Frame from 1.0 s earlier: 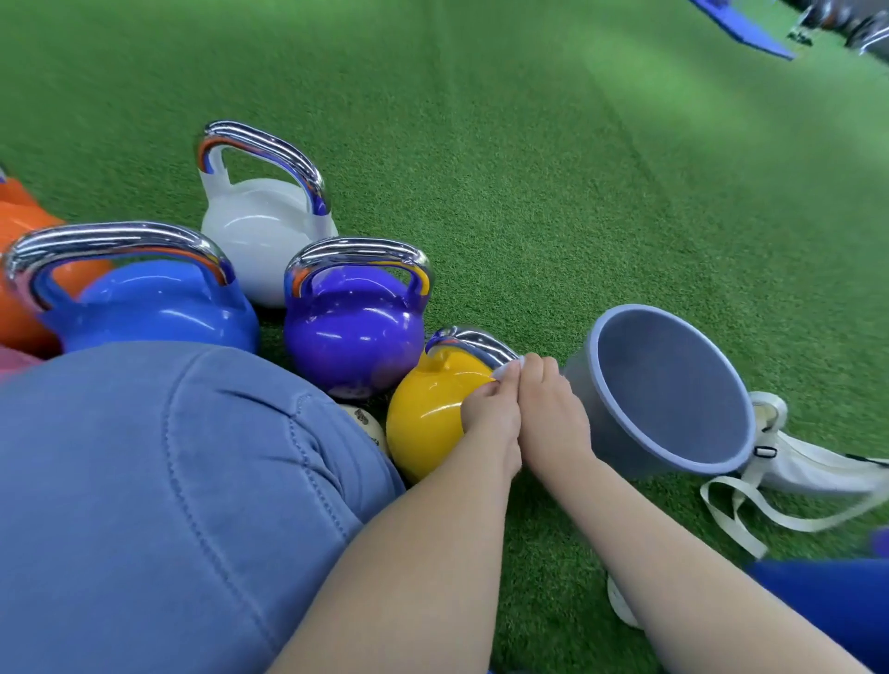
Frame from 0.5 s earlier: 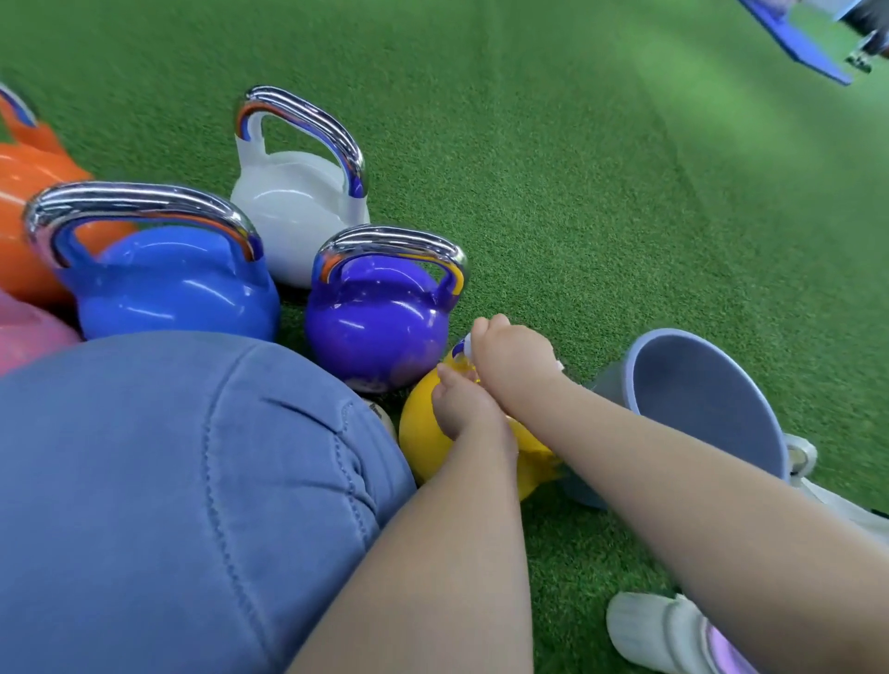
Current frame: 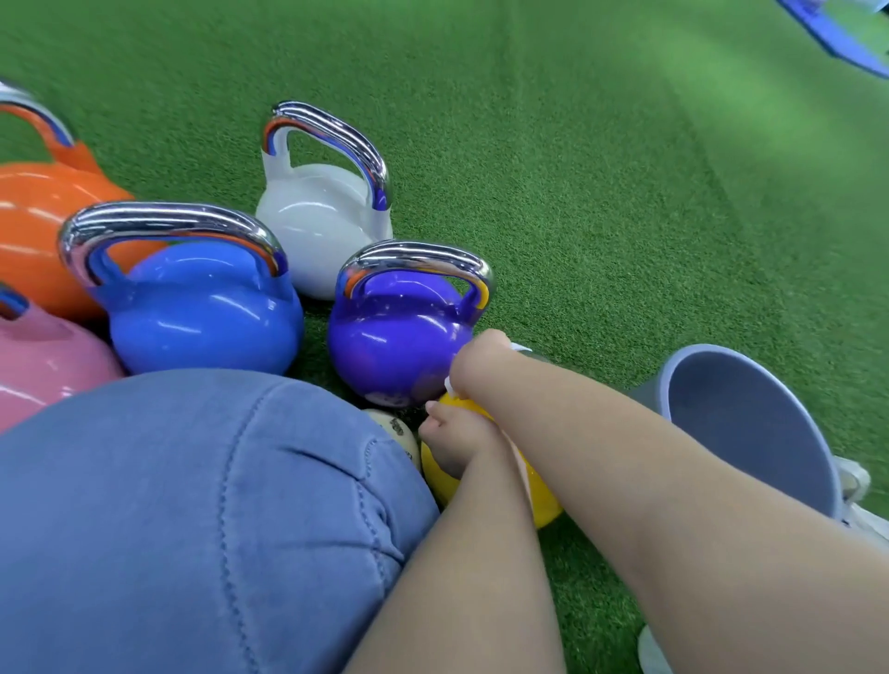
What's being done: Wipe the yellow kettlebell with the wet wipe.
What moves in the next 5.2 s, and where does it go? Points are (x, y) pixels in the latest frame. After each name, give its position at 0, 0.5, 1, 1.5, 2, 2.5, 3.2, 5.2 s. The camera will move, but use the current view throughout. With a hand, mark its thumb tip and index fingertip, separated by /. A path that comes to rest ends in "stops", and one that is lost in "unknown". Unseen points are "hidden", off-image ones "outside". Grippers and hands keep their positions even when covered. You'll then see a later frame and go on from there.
white wet wipe: (450, 384) (504, 364) (606, 454) (601, 478) (609, 467) (550, 384) (556, 401) (494, 400)
left hand: (425, 407)/(435, 418) (504, 413)/(486, 413) (534, 437)/(537, 422) (517, 480)/(523, 420) (514, 473)/(512, 447) (538, 315)/(566, 337) (607, 338)/(614, 333) (481, 380)/(482, 373)
right hand: (471, 389)/(474, 387) (496, 372)/(511, 364) (572, 456)/(590, 458) (578, 457)/(584, 456) (570, 455)/(580, 453) (540, 409)/(560, 413) (538, 384)/(523, 379) (481, 382)/(486, 379)

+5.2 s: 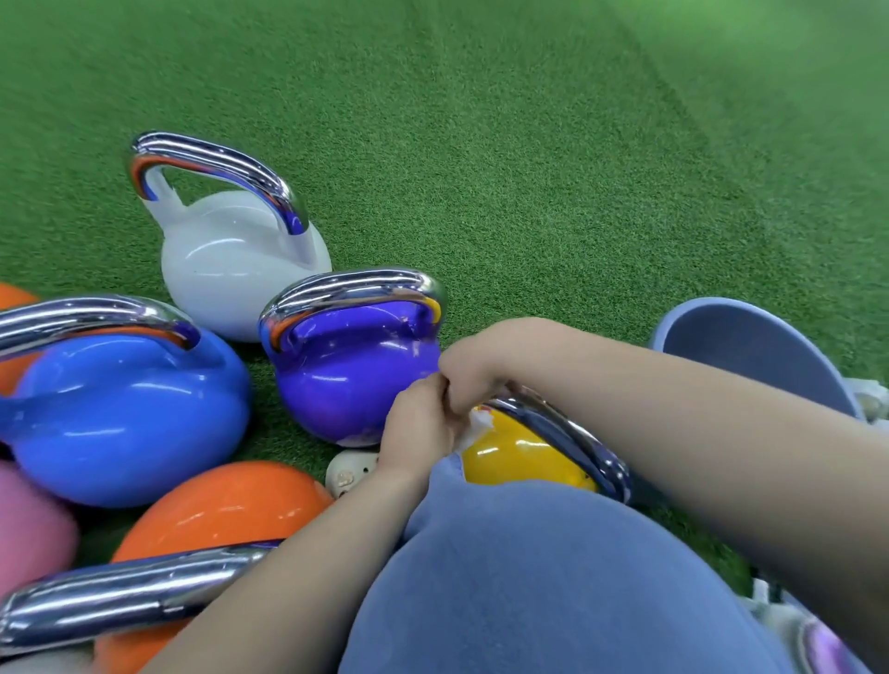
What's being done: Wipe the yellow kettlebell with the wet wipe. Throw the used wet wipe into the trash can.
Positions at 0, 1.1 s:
white wet wipe: (472, 424) (752, 411)
left hand: (451, 406)/(453, 396) (710, 433)/(740, 395)
right hand: (452, 410)/(459, 400) (806, 417)/(787, 411)

